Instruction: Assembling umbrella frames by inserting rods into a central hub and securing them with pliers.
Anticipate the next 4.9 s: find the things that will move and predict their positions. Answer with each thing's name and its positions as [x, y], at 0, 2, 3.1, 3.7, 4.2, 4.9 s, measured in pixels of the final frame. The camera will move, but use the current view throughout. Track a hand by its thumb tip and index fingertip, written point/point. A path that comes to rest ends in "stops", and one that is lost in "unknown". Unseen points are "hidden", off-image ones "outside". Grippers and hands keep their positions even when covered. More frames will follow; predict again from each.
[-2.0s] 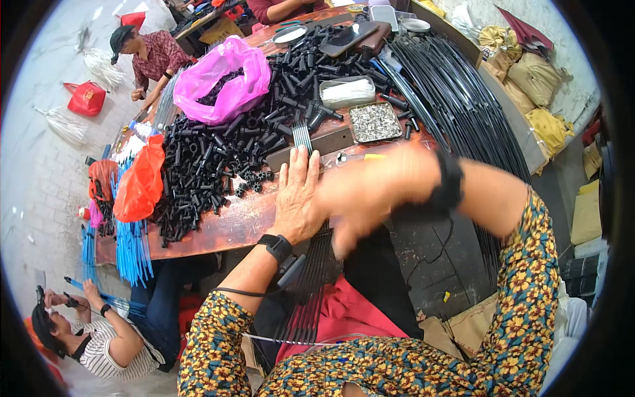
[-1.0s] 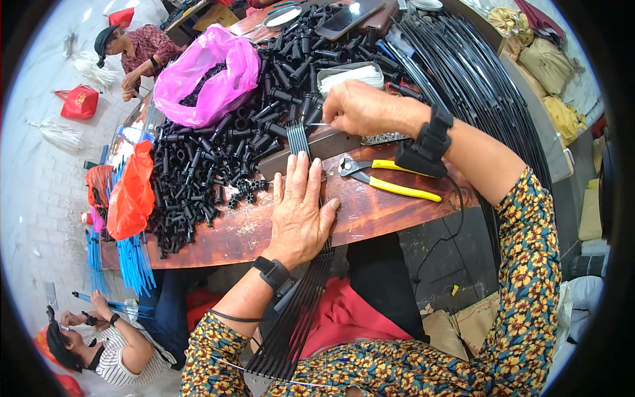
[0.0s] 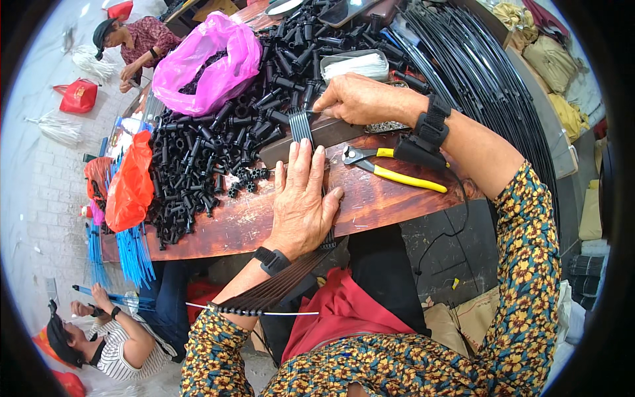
thin white rod: hidden hidden [294, 322] [310, 332] [307, 328] [294, 335]
right hand: [328, 113]/[315, 110] [325, 113]/[313, 109] [331, 110]/[309, 108] [324, 104]/[314, 106] [322, 101]/[311, 103] [318, 100]/[307, 101]

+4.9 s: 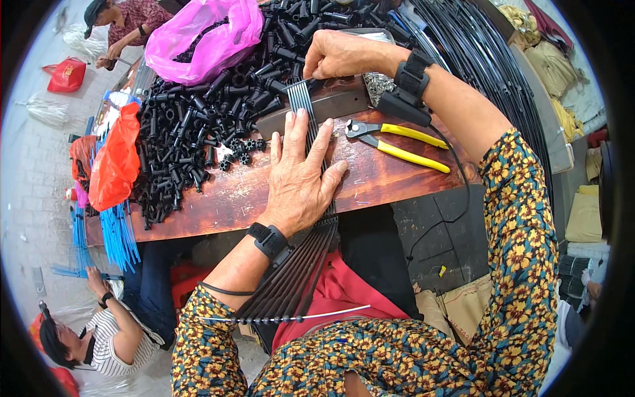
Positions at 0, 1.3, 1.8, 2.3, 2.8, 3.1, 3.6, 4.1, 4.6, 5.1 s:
bundle of black umbrella ribs: [324, 220] [329, 230] hidden hidden hidden hidden [329, 235] hidden hidden hidden
thin metal wire: [300, 83] [303, 95] hidden hidden hidden hidden [303, 97] hidden hidden hidden
thin metal wire: hidden [348, 38] [325, 88] [316, 91] [314, 90] [312, 92] [308, 90] stops
thin white rod: [290, 319] [286, 337] hidden hidden hidden hidden [294, 342] hidden hidden hidden
left hand: [339, 165]/[328, 123] [343, 179]/[320, 129] unknown
right hand: [320, 74]/[307, 74] [362, 34]/[360, 32] [349, 93]/[327, 87] [351, 92]/[322, 91] [356, 87]/[319, 88] [348, 85]/[311, 87] [340, 83]/[308, 87] [334, 90]/[307, 91] stops

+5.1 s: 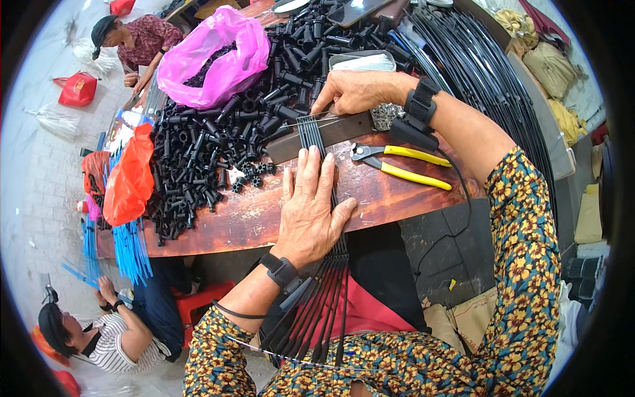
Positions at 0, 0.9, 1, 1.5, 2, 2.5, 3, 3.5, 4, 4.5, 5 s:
bundle of black umbrella ribs: hidden [334, 249] [336, 248] [312, 257] [315, 218] [319, 214] [307, 210] [309, 217] [309, 218] [309, 218] [306, 222]
thin metal wire: [311, 117] [290, 119] [297, 118] [301, 119] hidden hidden hidden hidden hidden hidden hidden
thin white rod: hidden [286, 362] [292, 349] [288, 273] [297, 212] [301, 208] [296, 201] [297, 201] [287, 192] [288, 198] [268, 201]
right hand: [336, 113]/[313, 112] [317, 107]/[293, 104] [318, 101]/[294, 90] unknown

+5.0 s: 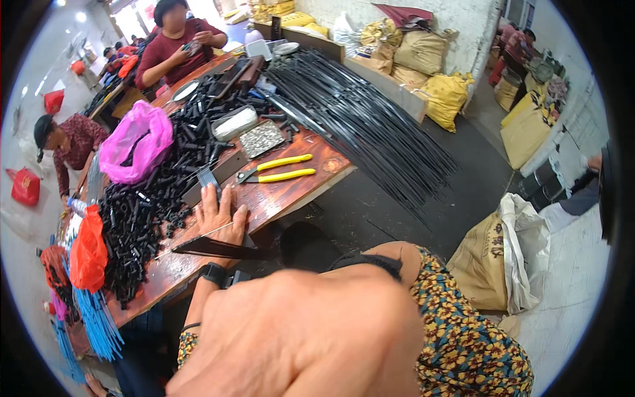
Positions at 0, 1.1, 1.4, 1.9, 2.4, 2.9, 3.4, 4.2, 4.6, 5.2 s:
bundle of black umbrella ribs: [228, 249] [235, 255] [245, 254] hidden hidden hidden [239, 249] [236, 256] [194, 176] [217, 282]
thin metal wire: hidden hidden hidden hidden hidden hidden hidden [206, 170] [218, 217] [264, 336]
thin metal wire: hidden hidden hidden hidden hidden hidden hidden [202, 168] [214, 215] [263, 331]
thin white rod: [195, 239] hidden hidden hidden hidden hidden [184, 246] [215, 273] [132, 91] hidden
left hand: [241, 211]/[225, 189] [231, 220]/[234, 211] [239, 223]/[237, 210] [253, 185]/[251, 173] [222, 208]/[222, 196] [286, 225]/[283, 208] [251, 210]/[238, 189] [251, 214]/[238, 190] [185, 162]/[212, 156] [218, 265]/[233, 256]
right hand: outside/[221, 361] [441, 330]/[403, 290] [496, 292]/[467, 257] [503, 268]/[479, 234] [454, 293]/[437, 254] [464, 302]/[451, 264] [293, 231]/[299, 216] [242, 265]/[234, 259] [167, 190]/[167, 175] [111, 198]/[121, 202]

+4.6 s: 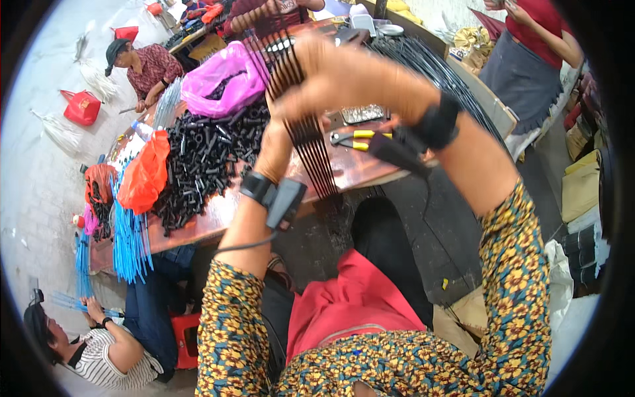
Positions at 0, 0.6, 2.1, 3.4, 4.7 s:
bundle of black umbrella ribs: [301, 119] [302, 227] [215, 254] [315, 214] [266, 259]
thin metal wire: [307, 167] [326, 296] [271, 261] hidden [265, 252]
thin metal wire: [304, 164] [327, 291] [264, 263] hidden [263, 245]
left hand: [287, 105]/[315, 107] [314, 210]/[328, 205] [178, 247]/[185, 239] [297, 283]/[289, 254] [223, 208]/[225, 166]
right hand: [281, 121]/[281, 108] [224, 107]/[228, 118] [437, 230]/[435, 211] [294, 226]/[299, 218] [276, 266]/[268, 288]

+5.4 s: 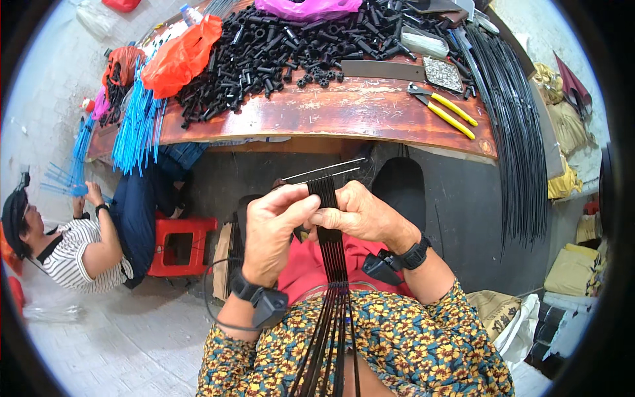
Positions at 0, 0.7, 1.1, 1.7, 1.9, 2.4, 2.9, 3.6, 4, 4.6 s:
bundle of black umbrella ribs: [336, 273] [343, 270] [345, 264] [340, 251] [339, 248] [343, 248] [348, 251] [350, 251] [349, 248] [349, 253]
thin metal wire: [323, 177] [325, 173] [332, 167] [331, 165] [330, 168] [335, 166] [341, 166] [332, 172] [334, 165] [337, 162]
thin metal wire: [323, 169] [326, 165] [332, 159] [327, 157] [329, 162] [333, 160] [340, 160] [332, 165] [332, 157] [338, 153]
black plastic tubular runner: hidden hidden hidden hidden hidden [234, 35] [214, 35] [278, 99] [273, 125] [284, 146]
small black plastic piece: hidden hidden hidden hidden hidden hidden hidden hidden [300, 124] [310, 145]
left hand: [312, 200]/[316, 192] [304, 188]/[311, 183] [290, 167]/[294, 163] [309, 176]/[312, 171] [304, 186]/[304, 163] [232, 39]/[228, 35] [223, 42]/[223, 42] [291, 103]/[279, 107] [295, 126]/[295, 112] [302, 148]/[305, 130]
right hand: [313, 217]/[312, 225] [315, 210]/[315, 223] [319, 203]/[314, 216] [321, 199]/[314, 212] [319, 200]/[313, 213] [326, 194]/[318, 207] [332, 194]/[325, 208] [325, 203]/[322, 216] [327, 197]/[323, 212] [328, 194]/[323, 210]

